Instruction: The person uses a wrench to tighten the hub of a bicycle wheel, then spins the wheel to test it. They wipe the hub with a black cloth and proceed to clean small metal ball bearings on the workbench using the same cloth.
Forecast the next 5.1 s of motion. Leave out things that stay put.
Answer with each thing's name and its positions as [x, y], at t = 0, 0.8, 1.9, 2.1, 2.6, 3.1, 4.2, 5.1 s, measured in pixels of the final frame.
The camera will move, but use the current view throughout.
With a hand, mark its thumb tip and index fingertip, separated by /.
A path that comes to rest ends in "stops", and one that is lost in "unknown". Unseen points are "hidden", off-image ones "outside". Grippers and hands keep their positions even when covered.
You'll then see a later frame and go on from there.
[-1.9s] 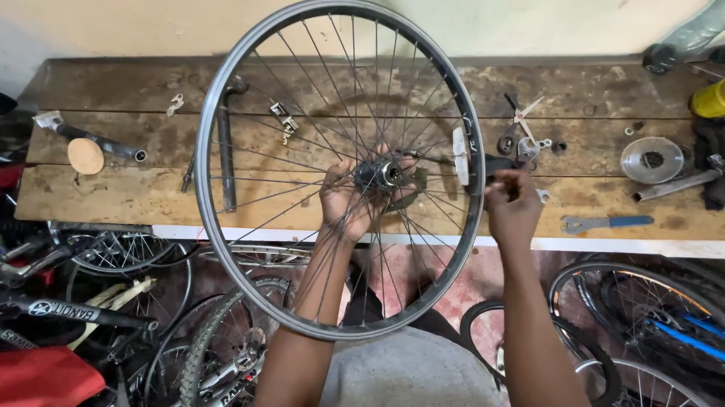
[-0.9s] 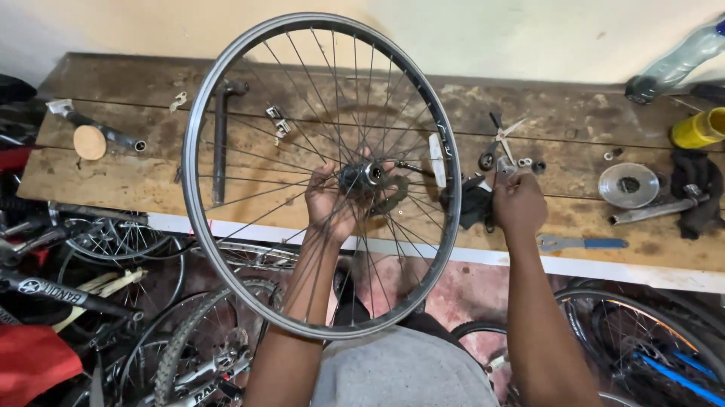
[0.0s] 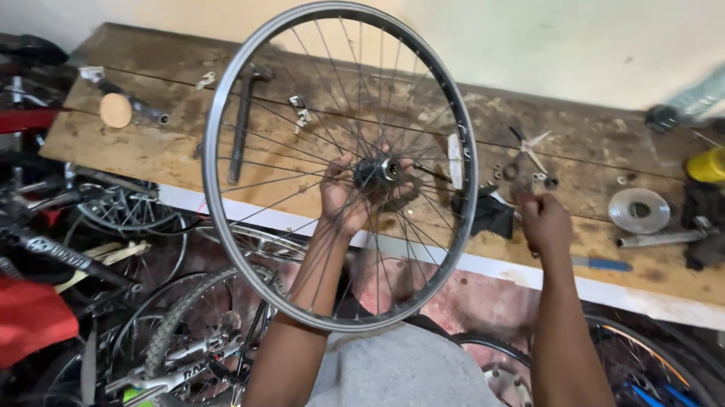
bicycle wheel: [356, 170] [349, 171] [345, 177] [349, 180] [355, 181] [347, 176] [332, 174] [326, 158]
red-handled wrench: [527, 203] [430, 198] [382, 198] [382, 200] [382, 198] [382, 191] [366, 172] [367, 162]
hub dust cap ring: [391, 170] [386, 172] [378, 182] [382, 184] [379, 181] [376, 177] [356, 162] [346, 149]
left hand: [348, 156]/[386, 143] [345, 158]/[379, 143] [346, 167]/[370, 157] [353, 169]/[377, 158] [360, 171]/[380, 162] [352, 160]/[374, 155] [331, 160]/[345, 155] [332, 148]/[350, 139]
right hand: [525, 204]/[529, 202] [440, 199]/[435, 203] [385, 179]/[402, 176] [380, 175]/[399, 163] [386, 176]/[389, 179] [395, 161]/[388, 166] [352, 170]/[380, 169] [353, 161]/[361, 159]

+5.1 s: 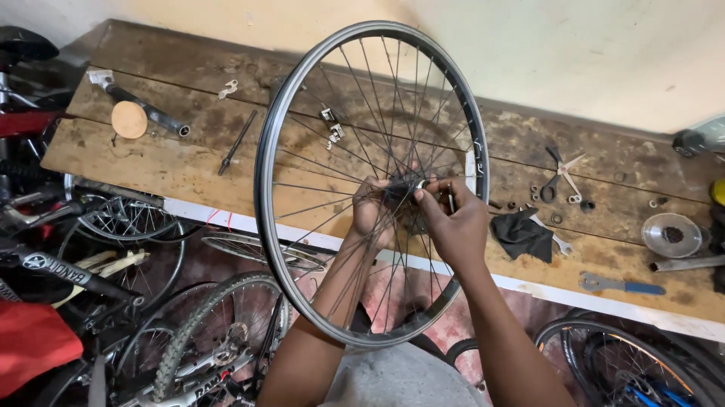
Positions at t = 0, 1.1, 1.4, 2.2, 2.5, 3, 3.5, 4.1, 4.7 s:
bicycle wheel: [383, 187] [370, 182] [335, 181] [301, 186] [307, 186] [339, 182] [356, 179] [367, 175] [381, 166]
red-handled wrench: [445, 201] [484, 229] [484, 247] [459, 250] [477, 240] [476, 235] [493, 220] stops
hub dust cap ring: [421, 187] [477, 183] [478, 193] [440, 204] [439, 206] [439, 206] hidden hidden hidden
left hand: [390, 177]/[408, 167] [365, 170]/[401, 156] [332, 177]/[361, 162] [302, 185]/[319, 176] [312, 177]/[332, 166] [340, 178]/[373, 156] [365, 179]/[383, 164] [375, 164]/[378, 161] [401, 153]/[407, 153]
right hand: [419, 194]/[427, 192] [489, 189]/[488, 189] [486, 203]/[486, 202] [452, 208]/[453, 207] [475, 215]/[489, 213] [481, 214]/[493, 202] [419, 217]/[414, 192] [420, 202]/[422, 182] [438, 167]/[426, 174]

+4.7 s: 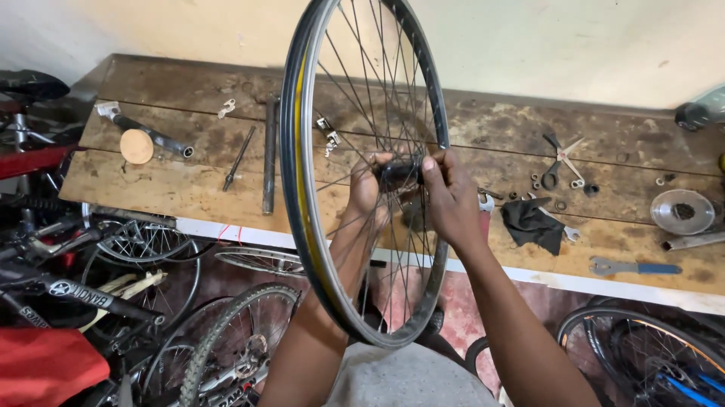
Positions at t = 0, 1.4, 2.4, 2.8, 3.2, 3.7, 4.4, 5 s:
bicycle wheel: [374, 167] [293, 161] [344, 162] [373, 164] [405, 175] [473, 204] [510, 203] [532, 203]
black cloth: [532, 224] [532, 224] [532, 224] [532, 224] [541, 223] [621, 241] [634, 298] outside
left hand: [392, 153]/[398, 152] [313, 147]/[312, 151] [352, 156]/[389, 124] [387, 162]/[414, 135] [424, 176]/[432, 161] [496, 193]/[502, 185] [515, 194]/[517, 198] [528, 203]/[522, 208]
right hand: [427, 163]/[416, 171] [437, 197]/[435, 198] [511, 192]/[494, 197] [536, 231]/[551, 223] [522, 238]/[535, 223] [623, 225]/[612, 238] [624, 265]/[627, 265] outside

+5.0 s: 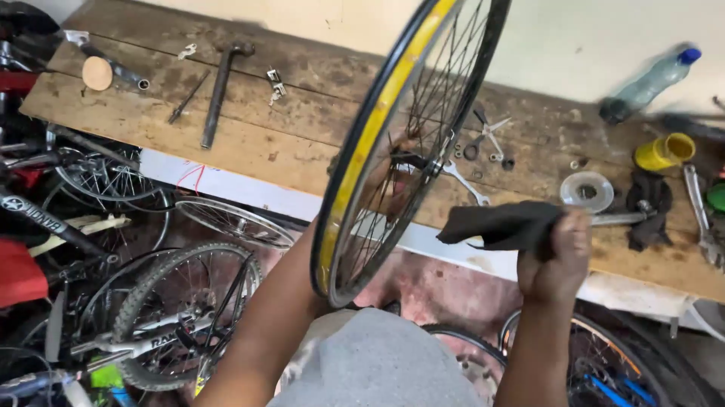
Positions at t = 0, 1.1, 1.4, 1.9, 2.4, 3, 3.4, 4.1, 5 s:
bicycle wheel: [412, 147] [421, 162] [423, 162] [444, 159] [479, 171] [504, 173] [495, 176] [512, 180] [517, 176]
black cloth: [504, 226] [436, 193] [429, 196] [431, 211] [430, 225] [447, 221] [441, 227] [433, 226] [437, 217]
left hand: [408, 145]/[404, 152] [412, 155]/[421, 160] [419, 150]/[427, 160] [432, 151]/[445, 156] [445, 149]/[456, 131] [446, 98]/[471, 102] [436, 109]/[443, 68] [459, 137]/[463, 85] [447, 130]/[463, 131]
right hand: [571, 217]/[561, 216] [445, 205]/[447, 187] [443, 195]/[445, 191] [463, 187]/[456, 200] [481, 172]/[466, 184] [491, 173]/[476, 189] [473, 162]/[464, 185] [469, 165]/[460, 170] [452, 174]/[469, 163]

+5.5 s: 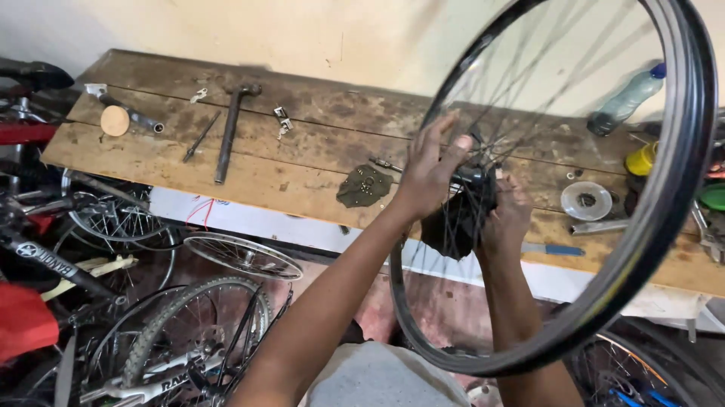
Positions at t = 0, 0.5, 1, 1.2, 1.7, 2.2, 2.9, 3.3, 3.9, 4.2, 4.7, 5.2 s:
bicycle wheel: [521, 179] [475, 181] [447, 180] [443, 178] [439, 179] [427, 180] [459, 190] [452, 190] [475, 194] [466, 193] [513, 191] [513, 191]
black cloth: [458, 219] [484, 236] [498, 224] [496, 229] [499, 233] [476, 226] [469, 254] [507, 199] [472, 253] [477, 247] [487, 231] [498, 213]
left hand: [468, 141]/[457, 116] [470, 169]/[473, 153] [442, 147]/[452, 148] [455, 163]/[457, 168] [451, 167]/[460, 153] [447, 186]/[458, 147] [475, 198]/[481, 167] [473, 192]/[487, 163] [475, 182]/[490, 161] [465, 154]/[486, 139] [459, 157]/[475, 121] [478, 141]/[489, 129]
right hand: [494, 172]/[487, 177] [499, 188]/[496, 201] [529, 203]/[515, 202] [517, 214]/[503, 207] [525, 234]/[507, 205] [492, 217]/[474, 216] [491, 214]/[485, 219] [488, 218]/[489, 229] [501, 212]/[490, 229] [495, 213]/[487, 231] [523, 202]/[512, 224] [519, 207]/[508, 231]

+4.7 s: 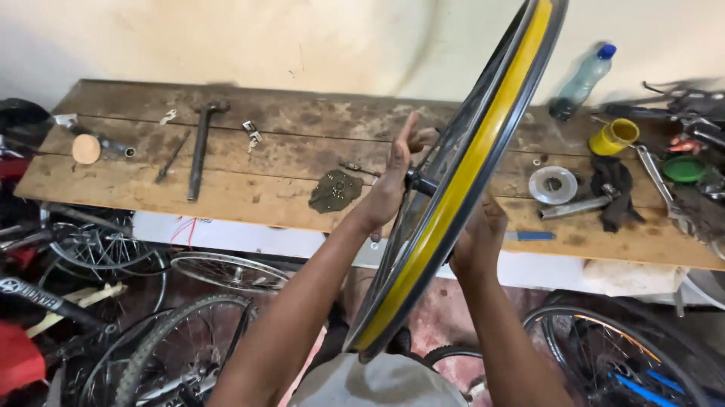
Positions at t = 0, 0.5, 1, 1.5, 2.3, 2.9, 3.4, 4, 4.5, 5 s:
bicycle wheel: [455, 179] [460, 179] [443, 182] [459, 186] [433, 185] [448, 193] [409, 192] [353, 179] [345, 180] [346, 185]
black cloth: [442, 221] [449, 202] [443, 211] [437, 219] [429, 258] [426, 232] [455, 229] [471, 255] [498, 255] [550, 254]
left hand: [396, 150]/[414, 115] [419, 133]/[435, 121] [406, 130]/[444, 166] [408, 149]/[415, 121] [388, 132]/[431, 125] [425, 175]/[433, 147] [405, 177]/[419, 159] [372, 162]/[394, 133] [345, 157]/[371, 123] [336, 165]/[373, 130]
right hand: [468, 189]/[458, 211] [468, 195]/[460, 219] [460, 200]/[448, 219] [462, 190]/[452, 204] [452, 198]/[437, 207] [460, 208]/[458, 206] [479, 210]/[471, 207] [522, 234]/[500, 215] [538, 254]/[533, 232] [539, 271]/[549, 273]

